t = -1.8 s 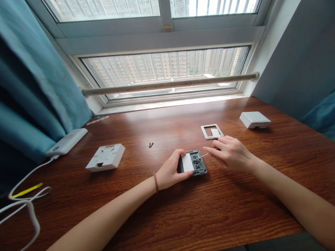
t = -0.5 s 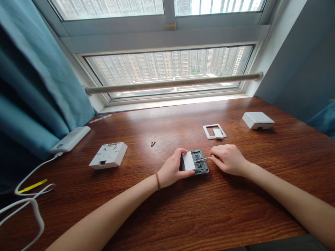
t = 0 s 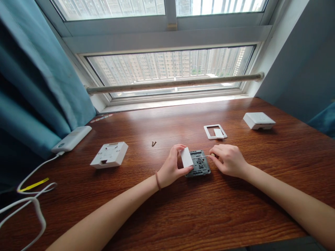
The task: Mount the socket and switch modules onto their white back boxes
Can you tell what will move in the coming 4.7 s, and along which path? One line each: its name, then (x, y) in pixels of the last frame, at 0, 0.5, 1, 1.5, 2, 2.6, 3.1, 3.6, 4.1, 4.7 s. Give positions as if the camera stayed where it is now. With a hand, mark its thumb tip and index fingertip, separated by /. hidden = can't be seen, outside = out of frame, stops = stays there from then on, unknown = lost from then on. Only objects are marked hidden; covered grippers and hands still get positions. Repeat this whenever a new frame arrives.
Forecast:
dark gray switch module: (197, 164) (198, 160) (197, 164) (196, 163) (197, 163) (197, 164) (197, 164) (195, 161) (196, 158) (201, 147)
white rocker cover: (187, 158) (200, 172) (219, 136) (217, 135) stops
yellow and gray screwdriver: (213, 155) (217, 193) (221, 143) (220, 141) (220, 140) (225, 132) (221, 140) (211, 145) (218, 167) (225, 161)
left hand: (192, 168)/(186, 150) (205, 199)/(199, 157) (202, 179)/(196, 151) (199, 179)/(194, 152) (199, 178)/(194, 152) (199, 179)/(193, 152) (200, 180)/(194, 152) (196, 174)/(191, 151) (200, 184)/(189, 146) (119, 155)/(103, 150)
right hand: (211, 156)/(212, 156) (208, 184)/(201, 180) (220, 139)/(215, 135) (220, 139)/(214, 136) (220, 139)/(214, 132) (221, 134)/(216, 129) (223, 138)/(216, 134) (206, 157)/(201, 153) (206, 159)/(203, 150) (213, 150)/(211, 143)

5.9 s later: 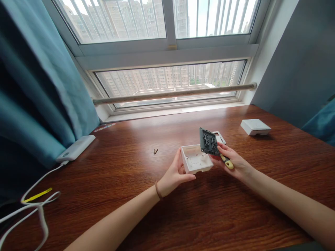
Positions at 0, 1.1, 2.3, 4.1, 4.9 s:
dark gray switch module: (209, 142) (203, 150) (196, 160) (196, 163) (197, 164)
yellow and gray screwdriver: (222, 158) (221, 163) (213, 152) (212, 155) (212, 154)
white back box: (196, 159) (195, 165) (197, 168) stops
left hand: (195, 176)/(182, 146) (197, 186)/(187, 153) (194, 176)/(188, 151) unknown
right hand: (216, 148)/(215, 142) (213, 153)/(211, 147) (208, 160)/(202, 148) (205, 169)/(203, 150) (205, 171)/(203, 151)

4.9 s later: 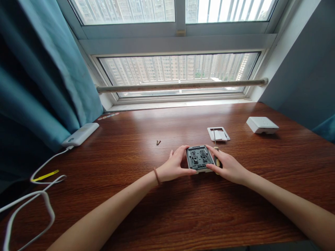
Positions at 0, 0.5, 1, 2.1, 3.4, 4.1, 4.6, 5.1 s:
yellow and gray screwdriver: (216, 149) (217, 150) (236, 142) (234, 146) (236, 148) (237, 148) (233, 147) (233, 148)
small dark screw: (157, 143) (157, 143) (157, 143) (177, 143) (209, 150) stops
left hand: (197, 174)/(193, 148) (197, 176)/(194, 148) (163, 139)/(161, 139) (177, 143)/(176, 143) (208, 153)/(208, 152) stops
right hand: (208, 165)/(206, 146) (208, 166)/(206, 146) (227, 162)/(229, 139) (233, 145)/(230, 143) (232, 143)/(236, 147) (233, 143)/(238, 148) (229, 147)/(232, 148) (228, 149)/(231, 148)

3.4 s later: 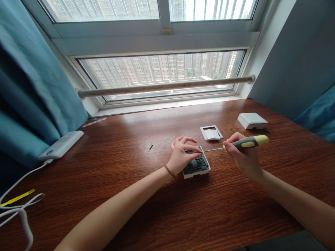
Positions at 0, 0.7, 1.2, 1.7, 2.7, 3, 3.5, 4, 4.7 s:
yellow and gray screwdriver: (228, 147) (229, 147) (225, 147) (225, 148) (209, 132) (209, 137) (210, 136) (209, 139) (211, 141)
left hand: (201, 154)/(201, 154) (201, 155)/(201, 154) (202, 155)/(201, 154) (201, 155)/(201, 155) (202, 157)/(201, 157) (203, 157)/(201, 156) (206, 176)/(200, 147) (207, 173)/(201, 147) (205, 175)/(199, 146)
right hand: (224, 143)/(229, 146) (225, 143)/(230, 148) (221, 148)/(224, 148) (220, 149)/(224, 148) (203, 139)/(205, 117) (203, 143)/(209, 113) (206, 142)/(207, 117) (212, 136)/(205, 117) (207, 142)/(211, 128)

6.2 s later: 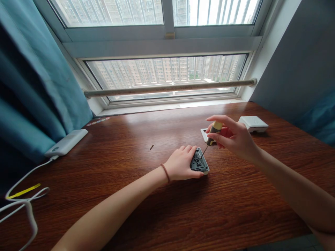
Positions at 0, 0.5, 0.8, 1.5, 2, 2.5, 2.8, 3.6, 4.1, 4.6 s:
right hand: (211, 137)/(208, 121) (209, 133)/(215, 128) (212, 141)/(206, 126) (211, 136)/(207, 111) (210, 133)/(213, 124) (212, 139)/(216, 129) (211, 131)/(213, 124) (211, 136)/(207, 124) (209, 133)/(218, 129) (212, 143)/(212, 131)

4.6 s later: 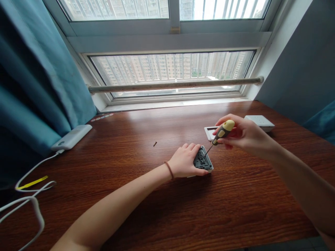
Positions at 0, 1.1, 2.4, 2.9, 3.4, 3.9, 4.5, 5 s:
right hand: (219, 141)/(219, 128) (217, 129)/(224, 128) (215, 142)/(213, 130) (215, 136)/(214, 115) (216, 133)/(226, 131) (221, 139)/(221, 132) (221, 131)/(216, 125) (215, 132)/(224, 130)

